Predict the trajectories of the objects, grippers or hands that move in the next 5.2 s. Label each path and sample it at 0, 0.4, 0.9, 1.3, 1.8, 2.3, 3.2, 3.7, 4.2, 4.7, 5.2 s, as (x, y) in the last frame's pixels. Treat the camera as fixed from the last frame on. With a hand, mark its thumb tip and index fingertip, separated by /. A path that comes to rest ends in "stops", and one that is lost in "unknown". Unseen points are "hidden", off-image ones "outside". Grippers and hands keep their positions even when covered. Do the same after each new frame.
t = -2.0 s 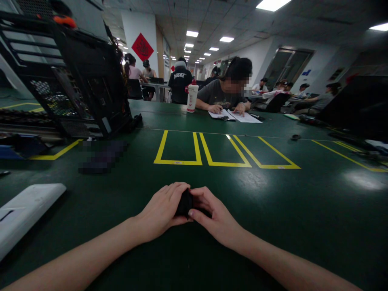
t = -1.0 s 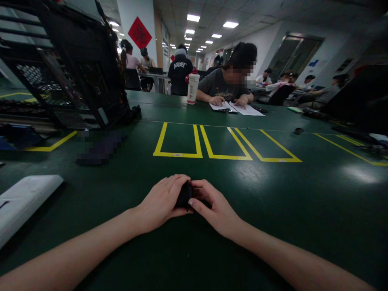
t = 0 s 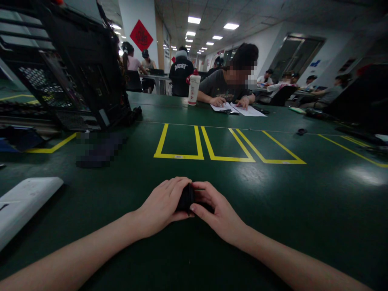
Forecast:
right hand: (198, 208)/(195, 188) (199, 208)/(197, 196) (199, 209)/(195, 195) (198, 210)/(195, 193) (198, 209)/(195, 188) (199, 210)/(196, 194) (198, 215)/(196, 193) (198, 209)/(195, 190) (199, 211)/(197, 190) (199, 209)/(197, 193) (200, 209)/(198, 195)

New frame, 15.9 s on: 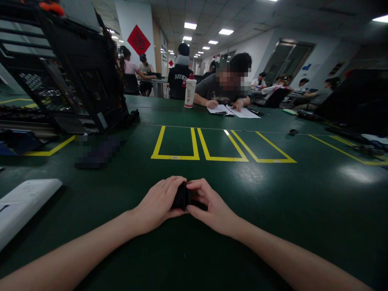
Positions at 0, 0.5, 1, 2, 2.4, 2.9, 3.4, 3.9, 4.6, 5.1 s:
right hand: (194, 210)/(192, 190) (194, 207)/(191, 188) (195, 210)/(193, 190) (191, 206)/(194, 189) (189, 202)/(191, 191) (194, 194)/(191, 190) (192, 206)/(192, 192) (192, 203)/(191, 189) (193, 200)/(193, 193) (192, 205)/(193, 194)

